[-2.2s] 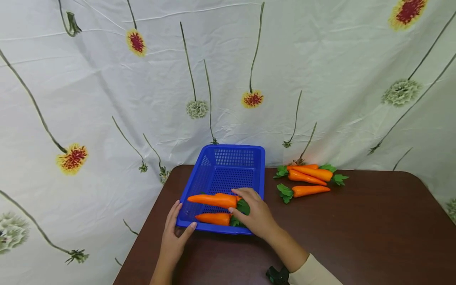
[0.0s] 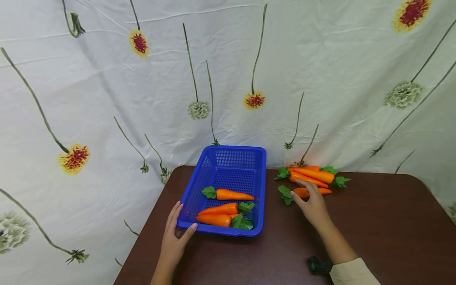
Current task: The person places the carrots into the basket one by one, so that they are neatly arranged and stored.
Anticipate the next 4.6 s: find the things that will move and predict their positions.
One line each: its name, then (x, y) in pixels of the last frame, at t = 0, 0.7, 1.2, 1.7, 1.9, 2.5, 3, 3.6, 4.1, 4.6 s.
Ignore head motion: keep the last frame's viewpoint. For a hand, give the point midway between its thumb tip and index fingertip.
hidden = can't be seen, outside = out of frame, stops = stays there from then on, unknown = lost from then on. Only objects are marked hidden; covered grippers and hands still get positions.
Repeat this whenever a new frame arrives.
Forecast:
orange toy carrot with green leaves: (305, 192) (307, 192) (306, 194) (305, 196) (305, 196) (304, 192) (296, 187) (283, 187) (269, 192) (256, 197)
right hand: (284, 186) (295, 188) (297, 192) (297, 198) (297, 198) (295, 192) (288, 187) (275, 188) (263, 194) (250, 198)

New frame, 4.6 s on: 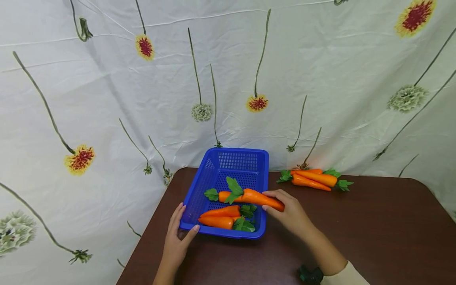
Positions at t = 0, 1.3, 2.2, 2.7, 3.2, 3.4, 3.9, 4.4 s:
orange toy carrot with green leaves: (259, 199) (228, 206) (229, 204) (229, 212) stops
right hand: (253, 200) (222, 207) (222, 205) (232, 204) (255, 196) (267, 193) (286, 186) (301, 178)

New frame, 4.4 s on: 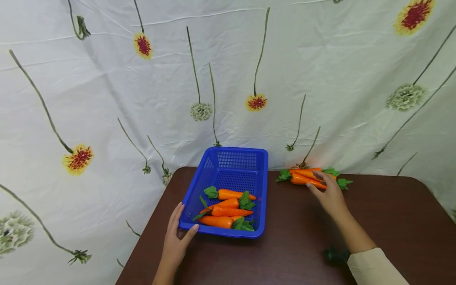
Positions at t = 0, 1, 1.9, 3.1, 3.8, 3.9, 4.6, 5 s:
light orange toy carrot with green leaves: (318, 176) (322, 178) (322, 179) (322, 173) (311, 174) (311, 174) (288, 179) (276, 184)
right hand: (300, 177) (322, 175) (319, 181) (319, 177) (310, 177) (309, 178) (288, 182) (278, 186)

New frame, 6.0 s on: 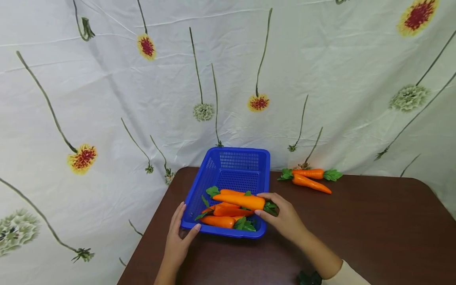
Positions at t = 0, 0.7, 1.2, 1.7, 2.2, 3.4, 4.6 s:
light orange toy carrot with green leaves: (245, 202) (231, 202) (228, 196) (229, 207) (233, 209) stops
right hand: (246, 203) (232, 203) (230, 200) (231, 199) (237, 199) (287, 185) (309, 182)

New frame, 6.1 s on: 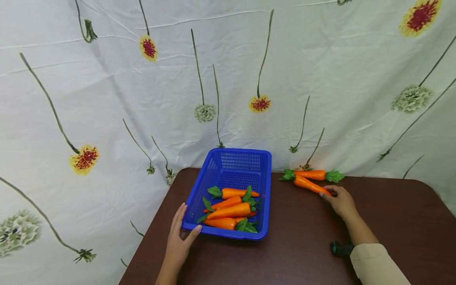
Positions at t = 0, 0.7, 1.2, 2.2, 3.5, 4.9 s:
orange toy carrot with green leaves: (308, 184) (310, 182) (307, 179) (286, 180) (241, 201) (226, 219)
right hand: (312, 190) (314, 189) (312, 187) (293, 188) (248, 205) (239, 206)

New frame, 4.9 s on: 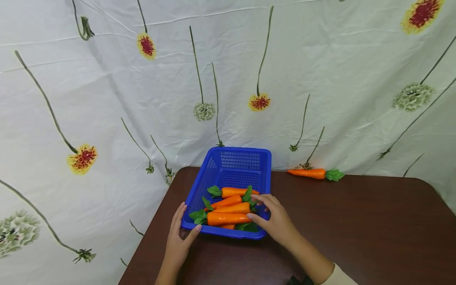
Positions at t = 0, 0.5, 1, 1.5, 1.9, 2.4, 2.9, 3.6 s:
right hand: (239, 205) (258, 194) (273, 185) (289, 178) (299, 173) (307, 171) (312, 170) (310, 174)

